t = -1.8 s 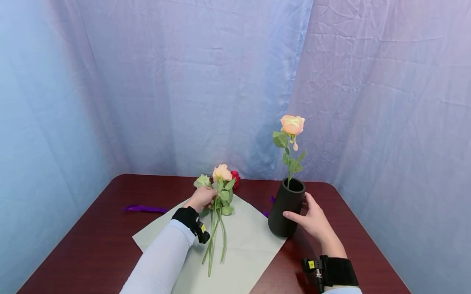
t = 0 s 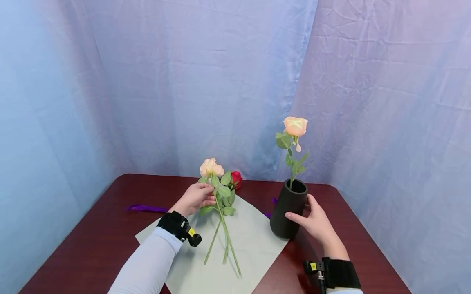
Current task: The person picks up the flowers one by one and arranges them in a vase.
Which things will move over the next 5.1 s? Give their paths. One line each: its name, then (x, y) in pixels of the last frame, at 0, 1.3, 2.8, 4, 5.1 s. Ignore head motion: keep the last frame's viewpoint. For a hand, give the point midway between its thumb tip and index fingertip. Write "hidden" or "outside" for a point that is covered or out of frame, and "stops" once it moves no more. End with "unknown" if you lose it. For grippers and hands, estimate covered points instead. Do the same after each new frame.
peach rose: (216, 194) (210, 189) (205, 177) (205, 166) (204, 155)
left hand: (215, 188) (208, 183) (202, 173) (202, 162) (201, 151)

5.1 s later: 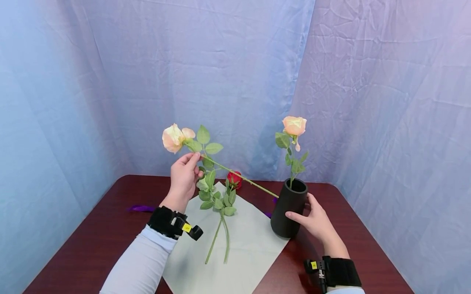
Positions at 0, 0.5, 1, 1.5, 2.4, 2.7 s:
peach rose: (205, 156) (206, 150) (210, 145) (212, 143) (219, 141) (223, 141)
left hand: (202, 152) (204, 146) (208, 143) (211, 140) (218, 138) (221, 139)

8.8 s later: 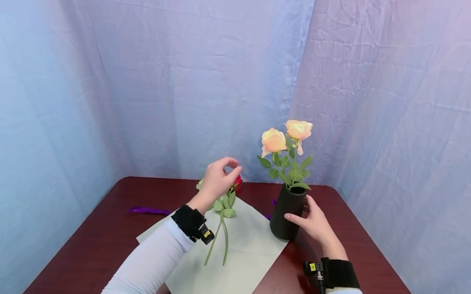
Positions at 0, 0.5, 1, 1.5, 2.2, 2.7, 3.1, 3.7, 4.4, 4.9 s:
pale green rose: (218, 206) (218, 206) (218, 206) (218, 206) (216, 202) (215, 202) (218, 200) (230, 198) (232, 219) (232, 218)
left hand: (242, 167) (227, 178) (222, 195) (217, 209) (223, 217) (219, 217) (214, 213) (215, 216) (211, 226) (212, 215)

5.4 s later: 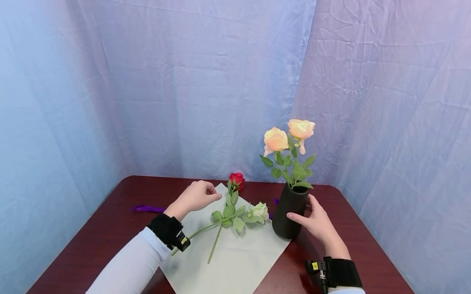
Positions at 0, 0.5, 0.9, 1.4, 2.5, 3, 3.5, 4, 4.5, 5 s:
pale green rose: (235, 217) (235, 217) (235, 217) (236, 217) (238, 211) (236, 205) (231, 194) (222, 185) (205, 180) (203, 178)
left hand: (219, 199) (227, 205) (229, 213) (229, 219) (235, 218) (237, 211) (233, 201) (223, 187) (207, 182) (205, 181)

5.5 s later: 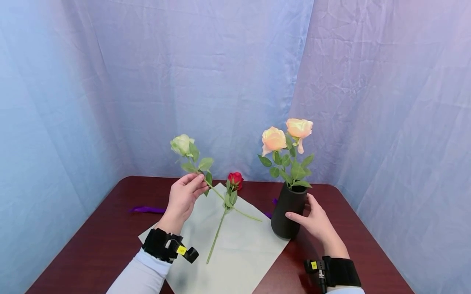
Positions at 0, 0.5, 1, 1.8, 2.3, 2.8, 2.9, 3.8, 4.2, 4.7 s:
pale green rose: (202, 175) (203, 168) (208, 164) (219, 156) (225, 149) (230, 145) (231, 145) (242, 147) (246, 148) (253, 149)
left hand: (204, 176) (205, 170) (210, 166) (222, 160) (229, 152) (233, 149) (234, 149) (246, 149) (253, 149) (259, 151)

